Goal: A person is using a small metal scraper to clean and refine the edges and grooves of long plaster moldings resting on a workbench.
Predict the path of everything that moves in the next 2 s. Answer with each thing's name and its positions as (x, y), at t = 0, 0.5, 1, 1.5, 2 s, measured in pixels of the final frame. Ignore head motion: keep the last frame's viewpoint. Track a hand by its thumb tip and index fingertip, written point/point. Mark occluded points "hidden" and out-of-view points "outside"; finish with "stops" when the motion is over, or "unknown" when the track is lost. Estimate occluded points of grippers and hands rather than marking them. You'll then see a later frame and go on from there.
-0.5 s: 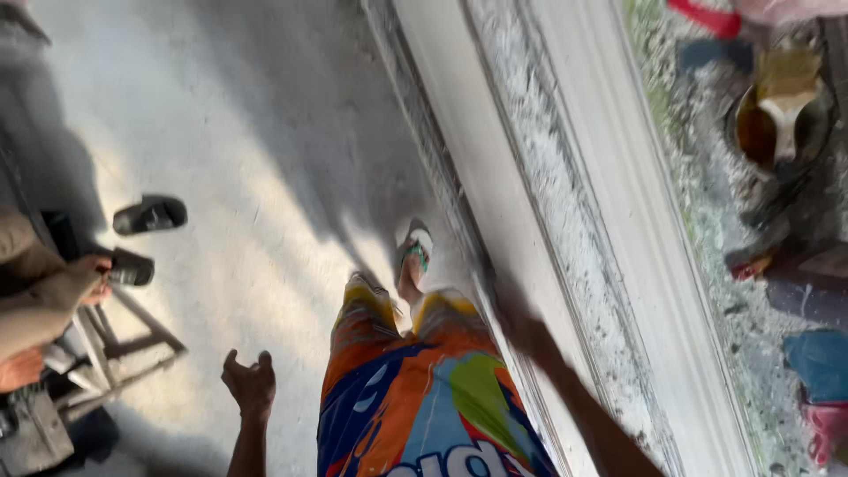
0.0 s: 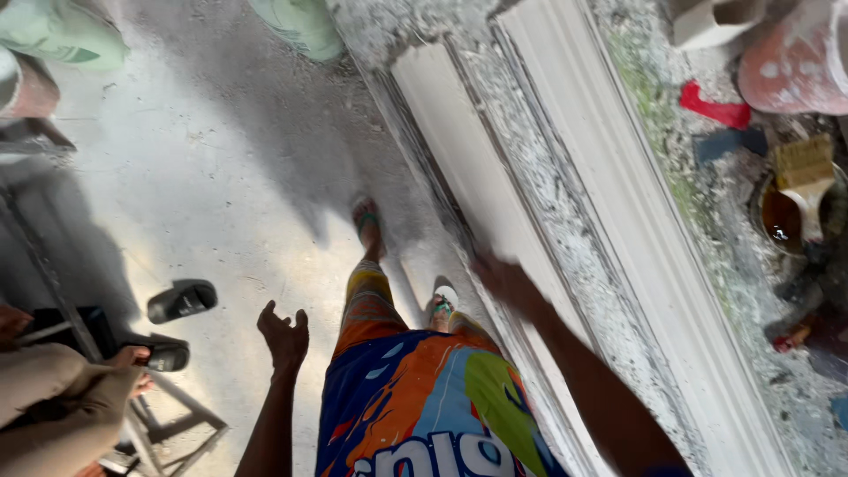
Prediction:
small metal scraper: (468, 246) (471, 268) (359, 47) outside (430, 66)
left hand: (304, 328)/(272, 318) (226, 249)/(197, 245) (285, 158)/(260, 137) (239, 63)/(238, 79) outside
right hand: (468, 281)/(473, 273) (468, 278)/(481, 268) (356, 57)/(365, 78) outside (423, 84)/(426, 84)

